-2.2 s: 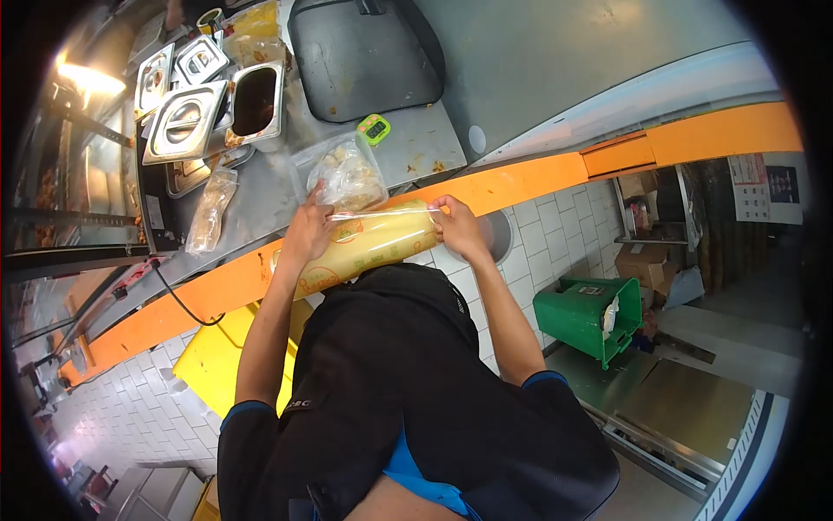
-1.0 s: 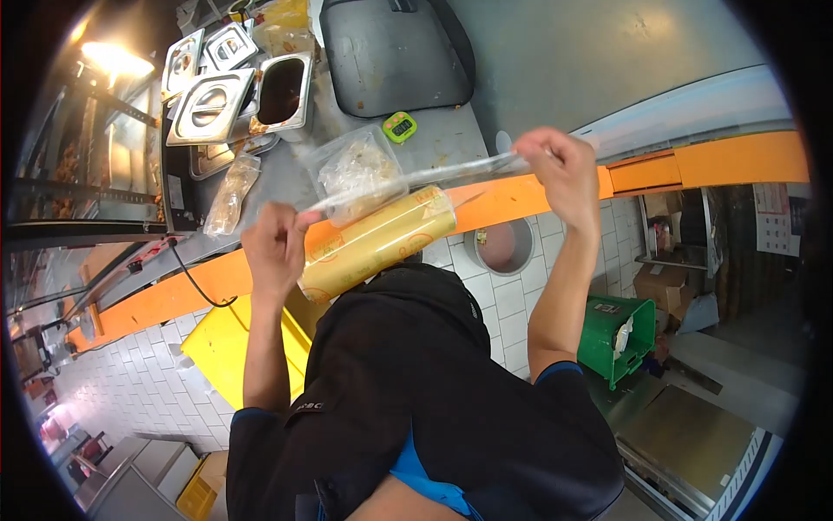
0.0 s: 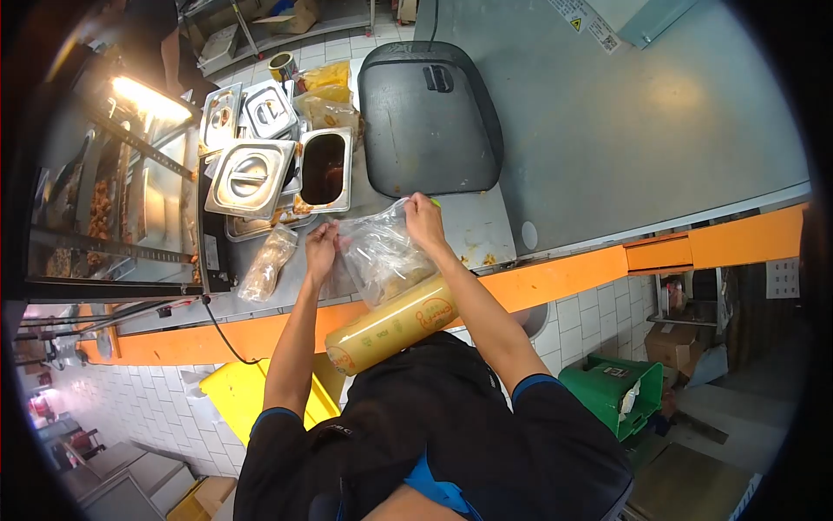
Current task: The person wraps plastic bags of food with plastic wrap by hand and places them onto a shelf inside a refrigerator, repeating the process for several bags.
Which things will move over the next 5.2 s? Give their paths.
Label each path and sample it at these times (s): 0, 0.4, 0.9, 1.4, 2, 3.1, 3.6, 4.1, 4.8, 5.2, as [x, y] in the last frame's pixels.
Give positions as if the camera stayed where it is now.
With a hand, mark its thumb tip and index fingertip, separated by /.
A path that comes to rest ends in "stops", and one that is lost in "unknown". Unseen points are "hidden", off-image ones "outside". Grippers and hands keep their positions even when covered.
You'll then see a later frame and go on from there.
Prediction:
yellow roll of plastic wrap: [394, 324] [398, 328] [404, 343] [419, 328] [437, 272] [462, 280] [428, 287] [409, 269] [401, 278] [406, 305]
clear square food container: [389, 258] [391, 257] [400, 267] [402, 268] [402, 243] [436, 345] [433, 353] [415, 331] [414, 324] [412, 324]
left hand: [335, 218]/[337, 232] [340, 232]/[339, 237] [352, 236]/[360, 235] [410, 224]/[387, 232] [393, 212]/[372, 228] [456, 280]/[420, 299] [447, 304]/[428, 305] [435, 293]/[411, 291] [393, 293]/[388, 290] [385, 294]/[384, 285]
right hand: [413, 194]/[412, 202] [408, 195]/[401, 206] [419, 207]/[408, 223] [418, 216]/[407, 228] [473, 280]/[470, 275] [447, 273]/[441, 276] [457, 259]/[451, 260] [451, 242]/[447, 245] [436, 257]/[430, 244] [446, 300]/[434, 272]

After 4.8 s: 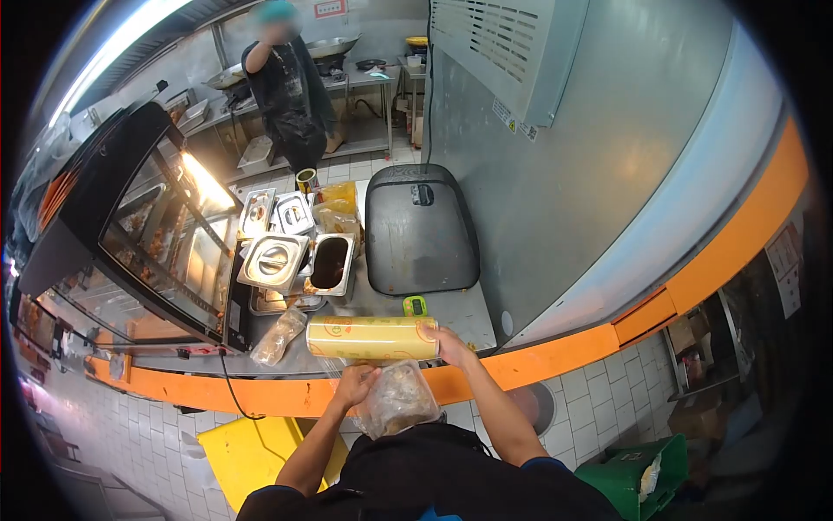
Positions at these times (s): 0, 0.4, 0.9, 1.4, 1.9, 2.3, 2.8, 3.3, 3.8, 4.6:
yellow roll of plastic wrap: [372, 337] [369, 349] [387, 376] [386, 376] [376, 384] [374, 381] [379, 381] [379, 381] [400, 397] [490, 494]
clear square food container: [397, 399] [396, 400] [401, 416] [387, 359] [381, 361] [370, 358] [365, 350] [363, 351] [368, 350] [364, 343]
left hand: [379, 370]/[377, 368] [374, 372]/[374, 365] [363, 382]/[369, 378] [352, 346]/[361, 346] [352, 336]/[355, 333] [340, 357]/[340, 334] [357, 388]/[362, 364] [408, 364]/[413, 344] [410, 349]/[406, 327] [353, 365]/[342, 335]
right hand: [415, 339]/[412, 329] [421, 372]/[413, 350] [452, 395]/[439, 378] [452, 410]/[448, 395] [444, 416]/[444, 403] [442, 388]/[450, 386] [413, 376]/[419, 367] [461, 352]/[462, 355] [451, 398]/[459, 408] [527, 477]/[532, 500]

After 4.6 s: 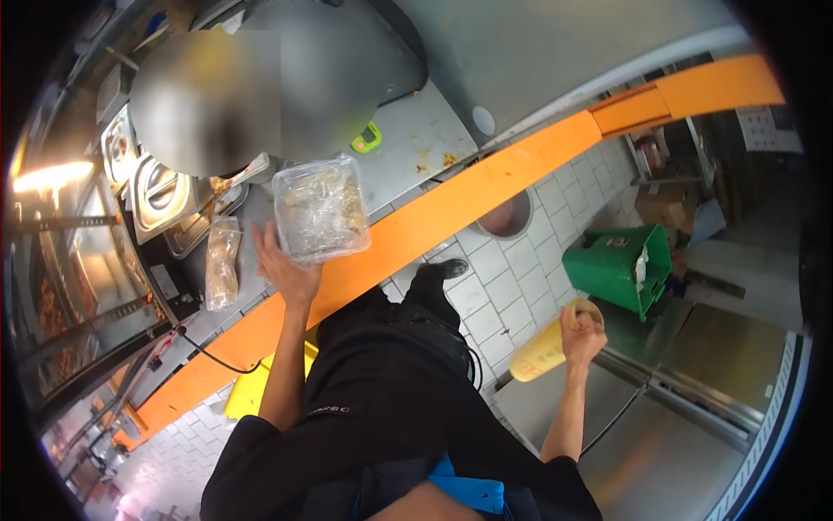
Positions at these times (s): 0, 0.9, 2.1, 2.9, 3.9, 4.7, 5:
yellow roll of plastic wrap: [552, 343] [417, 151] hidden hidden [449, 94] stops
clear square food container: [320, 210] [321, 310] [458, 519] outside hidden hidden hidden
long wrapped bag of food: [223, 263] [223, 263] [223, 263] [223, 263] [223, 263] [224, 250] [343, 438]
left hand: [321, 245]/[290, 218] [273, 340]/[265, 330] outside/[487, 516] [467, 496]/[464, 487] [350, 470]/[349, 463] [239, 259]/[211, 248] [316, 433]/[361, 430]
right hand: [568, 303]/[582, 329] [416, 119]/[422, 89] outside outside outside [435, 487]/[434, 490] [447, 475]/[442, 478]

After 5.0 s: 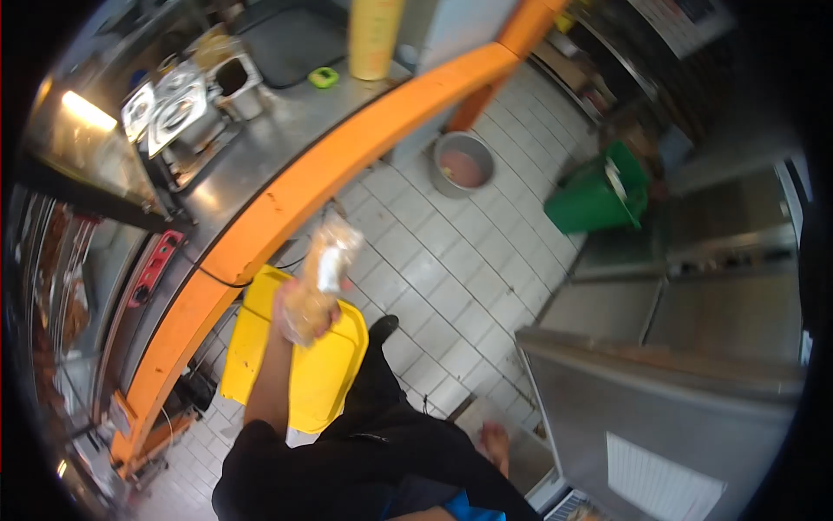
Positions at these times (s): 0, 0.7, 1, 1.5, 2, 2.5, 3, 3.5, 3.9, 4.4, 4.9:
long wrapped bag of food: [320, 280] outside outside outside stops
clear plastic bag with white label: hidden hidden hidden hidden hidden hidden outside [524, 501] [492, 511] [403, 468] [414, 462]
left hand: [291, 280]/[343, 280] [531, 496]/[510, 518] [543, 516]/[520, 512] [539, 472]/[529, 469] [529, 465]/[519, 457] [522, 484]/[516, 477] outside [534, 498]/[533, 499] [506, 513]/[493, 515] [420, 477]/[414, 471] [422, 469]/[421, 465]
right hand: [485, 421]/[481, 429] outside/[553, 520] outside outside outside outside outside [386, 517]/[384, 512] [361, 473]/[361, 468] [335, 456]/[330, 455] [334, 465]/[331, 461]

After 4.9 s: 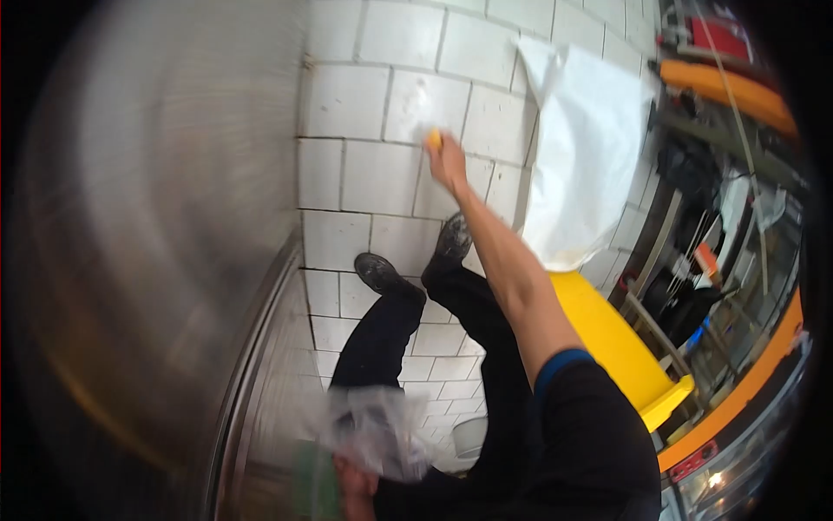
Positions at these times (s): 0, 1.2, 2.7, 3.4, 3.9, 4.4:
clear plastic bag with white label: [371, 430] outside outside hidden hidden hidden
small yellow food piece: [433, 138] hidden [196, 362] [230, 389] [246, 391] [251, 379]
left hand: [359, 450]/[361, 439] outside outside outside outside outside

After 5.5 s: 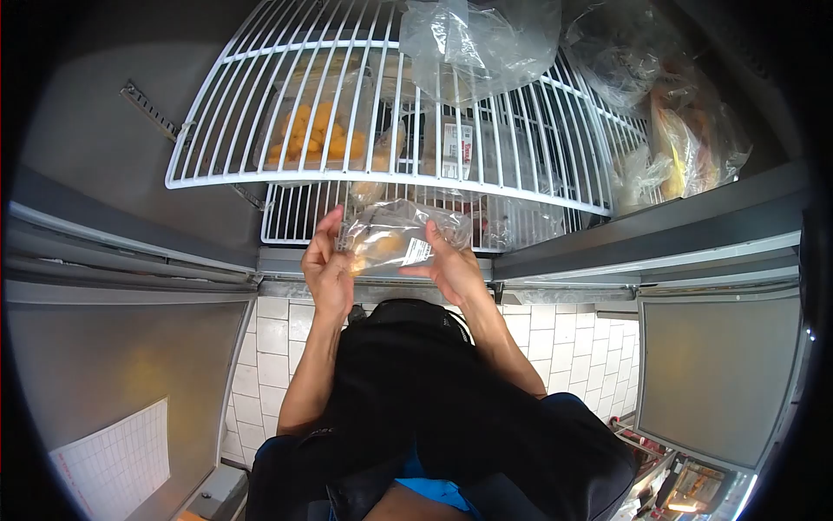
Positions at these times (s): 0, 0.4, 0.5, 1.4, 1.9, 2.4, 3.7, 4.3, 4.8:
clear plastic bag with white label: [401, 237] [403, 239] [391, 246] outside outside outside outside outside outside
small yellow food piece: [381, 246] [383, 256] [377, 260] outside hidden hidden outside outside outside
left hand: [351, 256]/[344, 222] [362, 263]/[361, 253] [348, 266]/[349, 262] outside outside outside outside outside outside
right hand: [433, 218]/[422, 213] [409, 217]/[417, 205] [396, 235]/[410, 211] outside outside outside outside outside outside

